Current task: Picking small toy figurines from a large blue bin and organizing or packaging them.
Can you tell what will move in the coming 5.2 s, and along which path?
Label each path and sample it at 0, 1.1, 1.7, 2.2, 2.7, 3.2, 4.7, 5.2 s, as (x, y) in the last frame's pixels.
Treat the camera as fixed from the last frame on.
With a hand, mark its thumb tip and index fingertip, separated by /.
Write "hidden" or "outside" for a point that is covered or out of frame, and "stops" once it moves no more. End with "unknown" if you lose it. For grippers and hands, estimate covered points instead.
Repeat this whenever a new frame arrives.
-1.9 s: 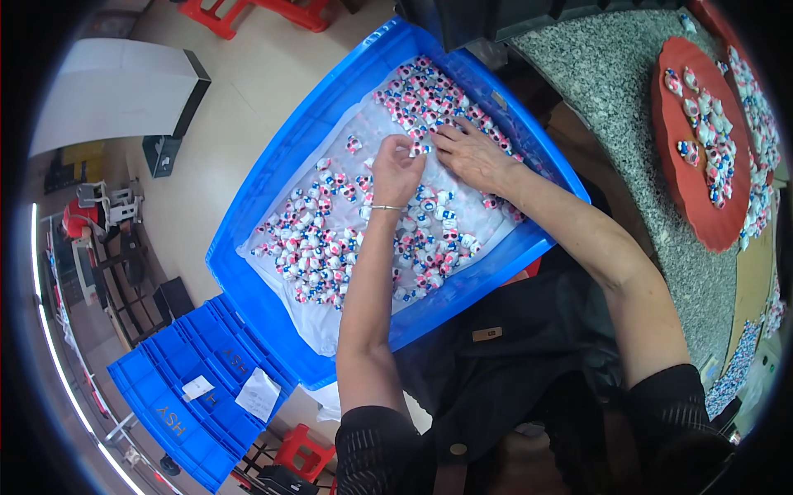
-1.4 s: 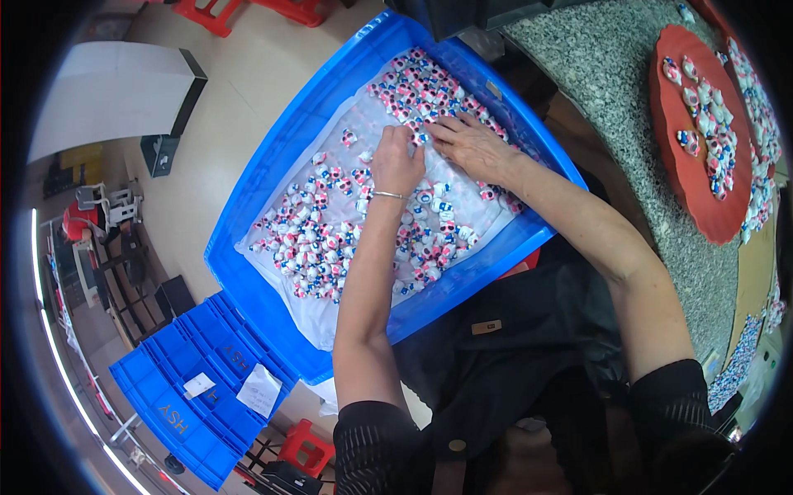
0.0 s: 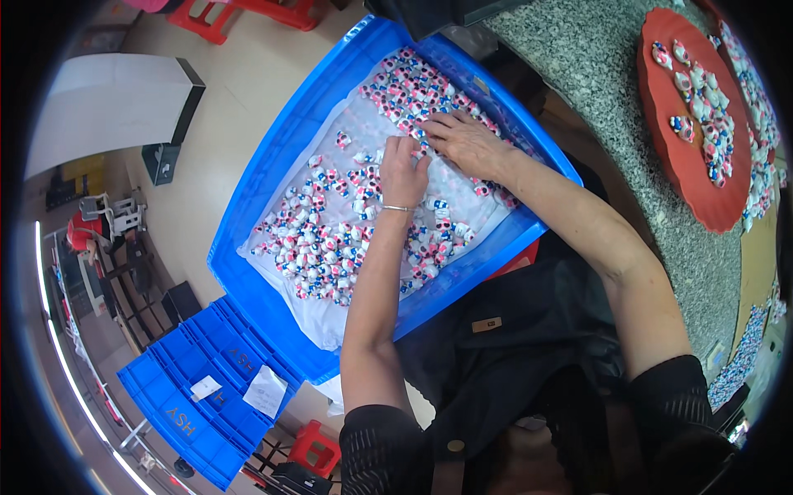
white, pink and blue toy figurine: hidden hidden (416, 179) (409, 180) (414, 172) (404, 157) (415, 146) (415, 146)
left hand: (424, 158)/(414, 149) (421, 193)/(418, 178) (420, 205)/(420, 191) (404, 182)/(406, 170) (421, 182)/(411, 167) (408, 163)/(405, 152) (416, 189)/(420, 178) (424, 178)/(417, 160)
right hand: (447, 152)/(429, 140) (452, 156)/(431, 141) (435, 153)/(423, 147) (423, 157)/(418, 156) (431, 151)/(417, 150) (425, 146)/(408, 145) (467, 161)/(453, 153) (453, 159)/(437, 153)

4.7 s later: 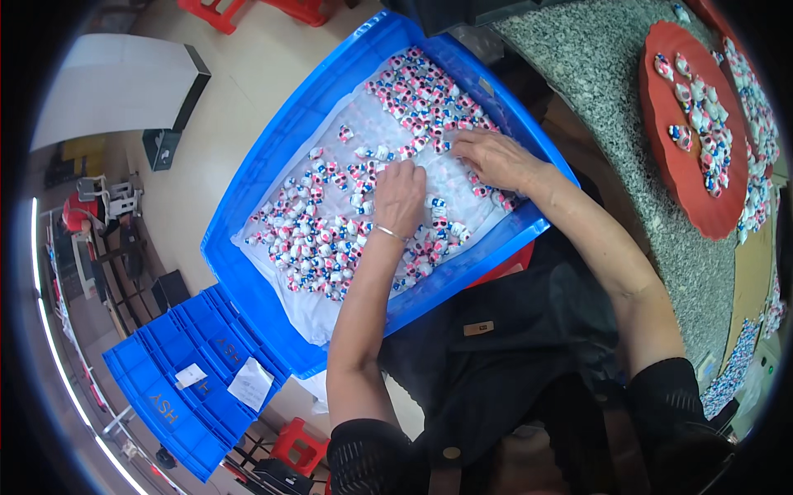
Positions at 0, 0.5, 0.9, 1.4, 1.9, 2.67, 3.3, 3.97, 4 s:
white, pink and blue toy figurine: hidden (410, 170) (427, 159) stops
white, pink and blue toy figurine: hidden hidden hidden hidden hidden (432, 184) (441, 159) stops
left hand: (415, 187)/(419, 176) (423, 175)/(417, 157) (425, 168)/(426, 150) (418, 168)/(418, 151) (427, 163)/(428, 149) (430, 192)/(435, 177) (430, 161)/(427, 157) (404, 175)/(403, 160) (407, 176)/(407, 159)
right hand: (467, 160)/(453, 152) (453, 159)/(437, 151) (456, 156)/(446, 151) (447, 155)/(434, 150) (456, 152)/(433, 144) stops

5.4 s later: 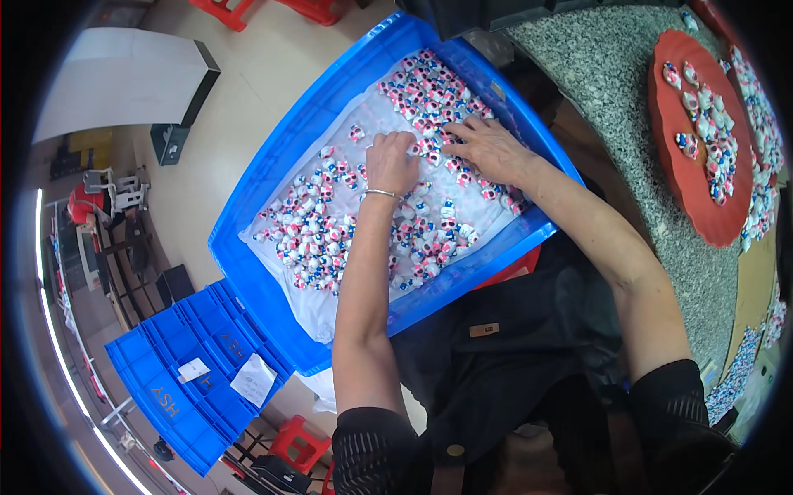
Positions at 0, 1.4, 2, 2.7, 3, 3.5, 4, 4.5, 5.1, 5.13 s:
left hand: (413, 160)/(411, 142) (467, 202)/(470, 188) (465, 202)/(461, 186) (445, 186)/(441, 171) (399, 165)/(394, 151) (475, 216)/(467, 202) (486, 211)/(480, 202) (475, 198)/(472, 195) (429, 192)/(419, 184) (429, 192)/(419, 184)
right hand: (469, 159)/(448, 152) (479, 163)/(464, 153) (487, 192)/(484, 186) (493, 187)/(491, 182) (490, 190)/(487, 184) (491, 189)/(481, 181) (492, 189)/(483, 182) (494, 192)/(487, 187) (495, 181)/(494, 171) (495, 182)/(494, 172)

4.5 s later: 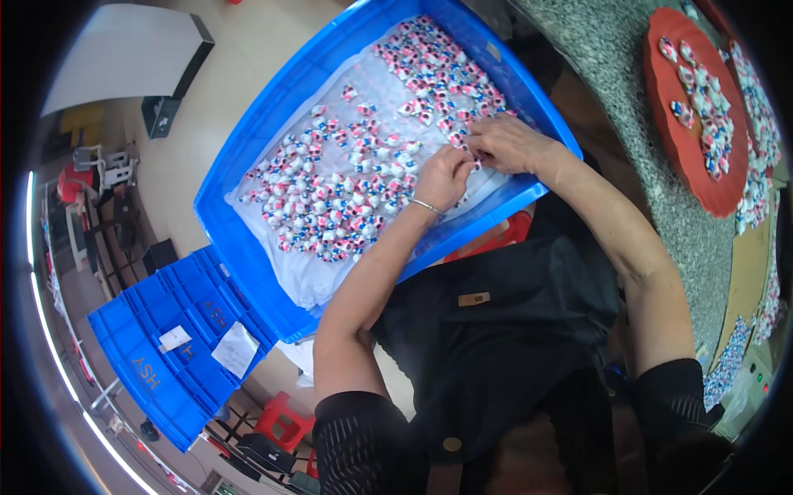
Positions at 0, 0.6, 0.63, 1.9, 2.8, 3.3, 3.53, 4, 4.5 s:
left hand: (465, 163)/(462, 159) (418, 156)/(409, 148) (419, 155)/(409, 148) (486, 189)/(489, 183) (453, 178)/(471, 163) (441, 160)/(452, 137) (433, 154)/(443, 132) (416, 133)/(421, 110) (406, 109)/(415, 90)
right hand: (485, 157)/(478, 152) (487, 143)/(486, 133) (487, 144)/(486, 134) (487, 142)/(490, 138) (485, 144)/(488, 138) (486, 144)/(488, 139) stops

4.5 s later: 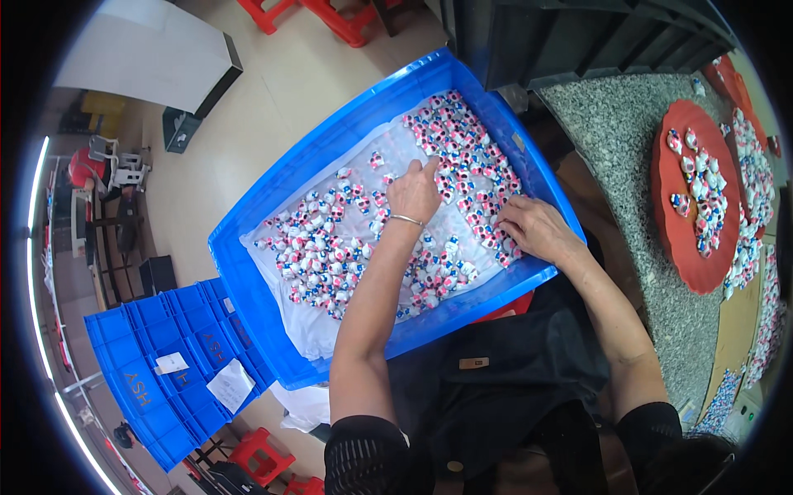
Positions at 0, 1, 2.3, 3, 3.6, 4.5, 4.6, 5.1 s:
white, pink and blue toy figurine: (377, 160) hidden (382, 124) (397, 134) stops
left hand: (428, 180)/(439, 163) (390, 148)/(385, 143) (397, 183)/(395, 174) (387, 147)/(384, 139) (377, 205)/(383, 196) (398, 189)/(390, 179) (405, 197)/(391, 189) (409, 181)/(409, 164)
right hand: (505, 227)/(506, 223) (483, 214)/(482, 206) (406, 129)/(399, 122) (421, 146)/(411, 137) (445, 161)/(435, 150) (444, 158)/(436, 147) (443, 161)/(435, 151) (448, 171)/(440, 162)

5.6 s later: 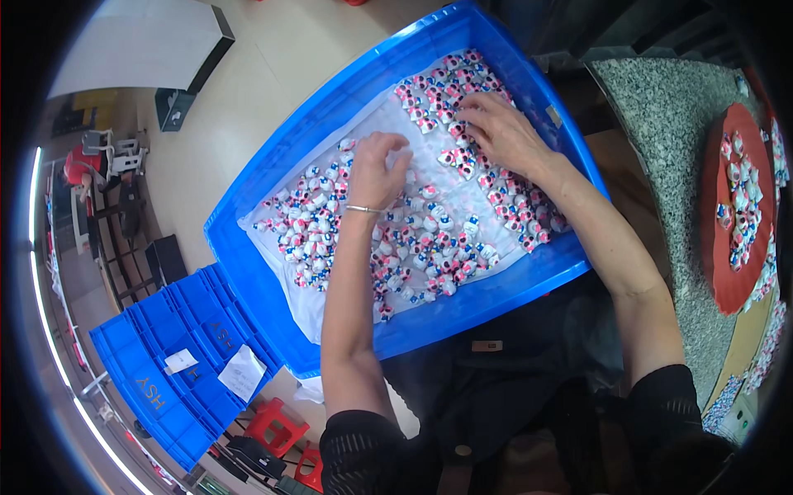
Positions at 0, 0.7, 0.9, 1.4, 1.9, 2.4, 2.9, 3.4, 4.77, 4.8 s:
white, pink and blue toy figurine: hidden (413, 153) (433, 144) (430, 141) hidden hidden hidden hidden hidden hidden
white, pink and blue toy figurine: hidden hidden hidden hidden hidden hidden (428, 191) (440, 161) stops
left hand: (406, 156)/(404, 142) (426, 158)/(420, 141) (436, 153)/(434, 137) (420, 157)/(422, 143) (443, 168)/(443, 151) (453, 176)/(438, 162) (431, 196)/(425, 182) (430, 161)/(426, 148) (420, 171)/(433, 164) (417, 172)/(429, 164)
right hand: (471, 132)/(460, 120) (483, 146)/(476, 135) (481, 147)/(474, 135) (479, 147)/(474, 135) (468, 176)/(453, 153) (468, 176)/(454, 155) (468, 175)/(451, 154) (463, 174)/(445, 157) (466, 171)/(449, 157) (467, 171)/(451, 158)

